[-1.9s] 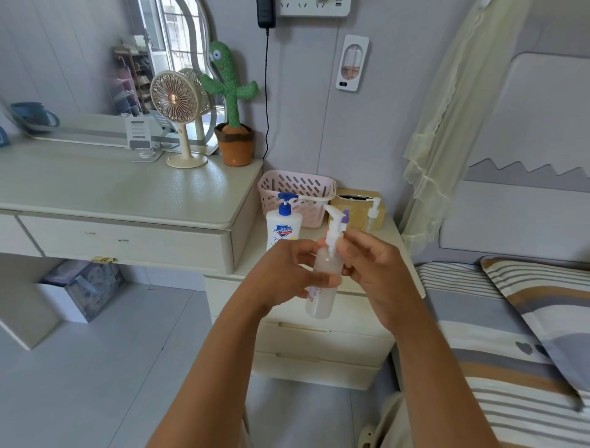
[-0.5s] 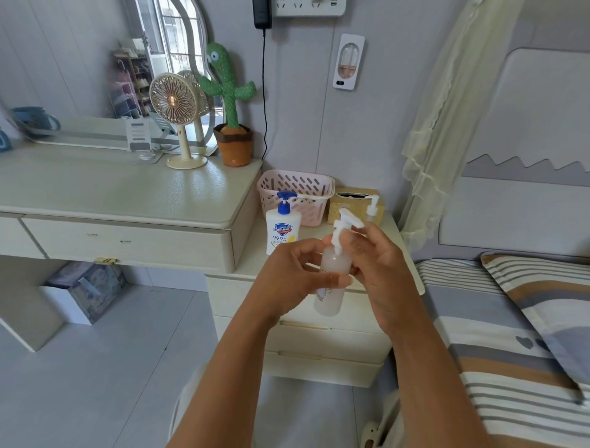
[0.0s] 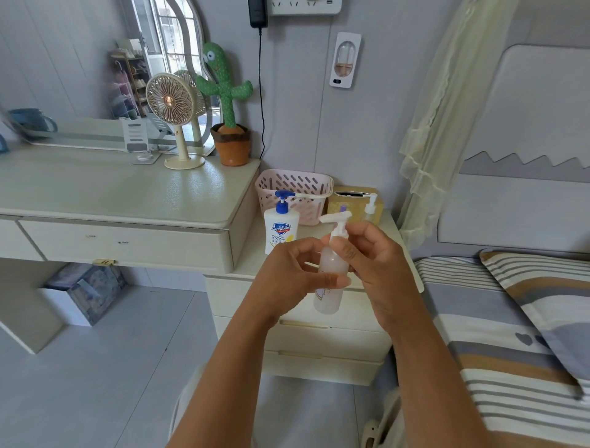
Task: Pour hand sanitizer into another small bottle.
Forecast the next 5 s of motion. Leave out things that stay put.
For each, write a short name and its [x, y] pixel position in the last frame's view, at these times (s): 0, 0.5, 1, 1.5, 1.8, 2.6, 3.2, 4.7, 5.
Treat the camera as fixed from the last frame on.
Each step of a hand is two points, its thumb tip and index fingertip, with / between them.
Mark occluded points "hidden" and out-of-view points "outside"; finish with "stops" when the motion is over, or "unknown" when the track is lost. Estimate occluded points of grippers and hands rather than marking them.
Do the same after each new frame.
small frosted bottle with white pump: [333, 268] [327, 265] [332, 267] [329, 259] [333, 250] [336, 242] [336, 243] [324, 228] [325, 224]
left hand: [347, 280]/[338, 255] [347, 274]/[328, 253] [351, 279]/[335, 255] [357, 264]/[340, 252] [351, 259]/[342, 249] [353, 257]/[342, 235] [351, 255]/[338, 235] [331, 236]/[323, 228] [329, 230]/[321, 221]
right hand: [337, 239]/[331, 226] [334, 235]/[330, 217] [334, 239]/[336, 230] [334, 228]/[327, 225] [340, 220]/[335, 216] [339, 212]/[332, 205] [344, 213]/[337, 206] [352, 244]/[350, 245] [354, 248]/[353, 250]

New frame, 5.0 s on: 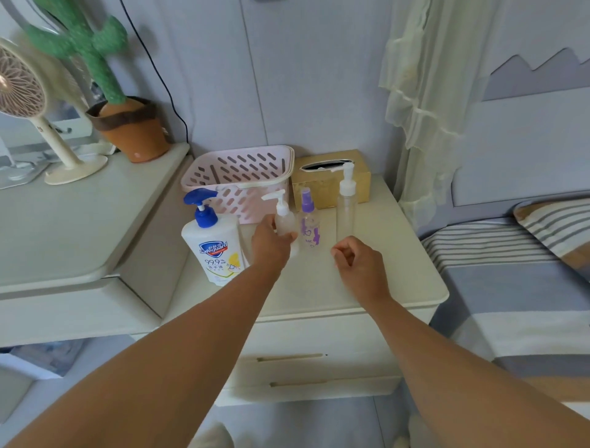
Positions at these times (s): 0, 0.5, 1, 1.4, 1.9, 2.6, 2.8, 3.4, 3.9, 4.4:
small frosted bottle with white pump: [286, 224] [285, 215] [286, 209] stops
small clear bottle with purple print: [310, 230] [310, 230] [310, 230] [312, 233] [296, 266] [256, 301] [250, 289] [245, 288] [241, 295] [218, 297]
purple spray cap with tube: [307, 200] [307, 200] [307, 200] [309, 202] [289, 228] [290, 253] [282, 253] [279, 276] [277, 285] [298, 265]
left hand: [295, 231]/[282, 219] [293, 223]/[279, 208] [316, 228]/[296, 211] [322, 224]/[305, 215] [307, 254]/[292, 248] [284, 282]/[280, 292] [276, 288]/[269, 281] [277, 299]/[262, 256] [272, 303]/[258, 258] [242, 305]/[234, 278]
right hand: [335, 251]/[335, 255] [334, 248]/[338, 255] [333, 249]/[338, 255] [332, 248]/[337, 255] [317, 215]/[310, 230] [270, 229]/[289, 254] [268, 253]/[269, 241] [253, 255]/[275, 253] [245, 255]/[269, 257] [277, 273]/[281, 260]

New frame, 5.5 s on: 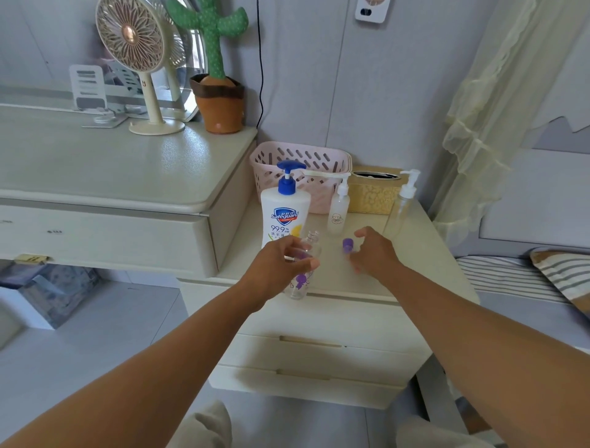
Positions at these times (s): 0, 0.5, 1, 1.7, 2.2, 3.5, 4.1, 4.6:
small clear bottle with purple print: [301, 269] [314, 251] [334, 216] [348, 198] [351, 201] [348, 205] [342, 209] [339, 206]
purple spray cap with tube: [348, 246] hidden hidden [340, 229] [340, 229] hidden hidden hidden
left hand: [318, 258]/[312, 246] [323, 244]/[312, 237] [281, 148]/[288, 151] [304, 164]/[312, 179] [309, 162]/[310, 156] [306, 175]/[309, 172] [297, 179]/[304, 171] [305, 170]/[306, 173]
right hand: [349, 248]/[355, 234] [309, 277]/[322, 244] [327, 228]/[336, 214] [345, 205]/[349, 189] [347, 206]/[349, 187] [343, 213]/[341, 195] [338, 216]/[338, 197] [335, 213]/[335, 194]

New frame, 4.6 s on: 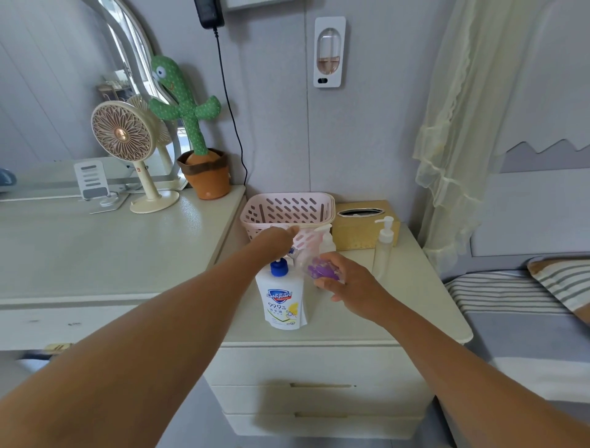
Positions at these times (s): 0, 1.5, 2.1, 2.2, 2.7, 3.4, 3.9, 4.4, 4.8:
left hand: [287, 234]/[290, 232] [282, 233]/[286, 227] [289, 232]/[293, 231] [278, 243]/[290, 228] [282, 242]/[294, 229] [281, 247]/[292, 229] [294, 235]/[298, 225] [299, 229]/[293, 216] [299, 224]/[290, 209]

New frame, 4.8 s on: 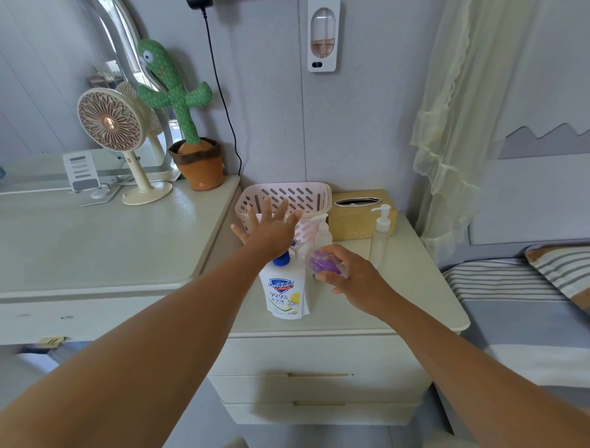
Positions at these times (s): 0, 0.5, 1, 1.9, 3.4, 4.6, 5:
left hand: [294, 214]/[285, 198] [295, 212]/[283, 198] [295, 212]/[285, 198] [293, 220]/[289, 208] [290, 221]/[288, 209] [291, 218]/[290, 208] [291, 222]/[291, 213]

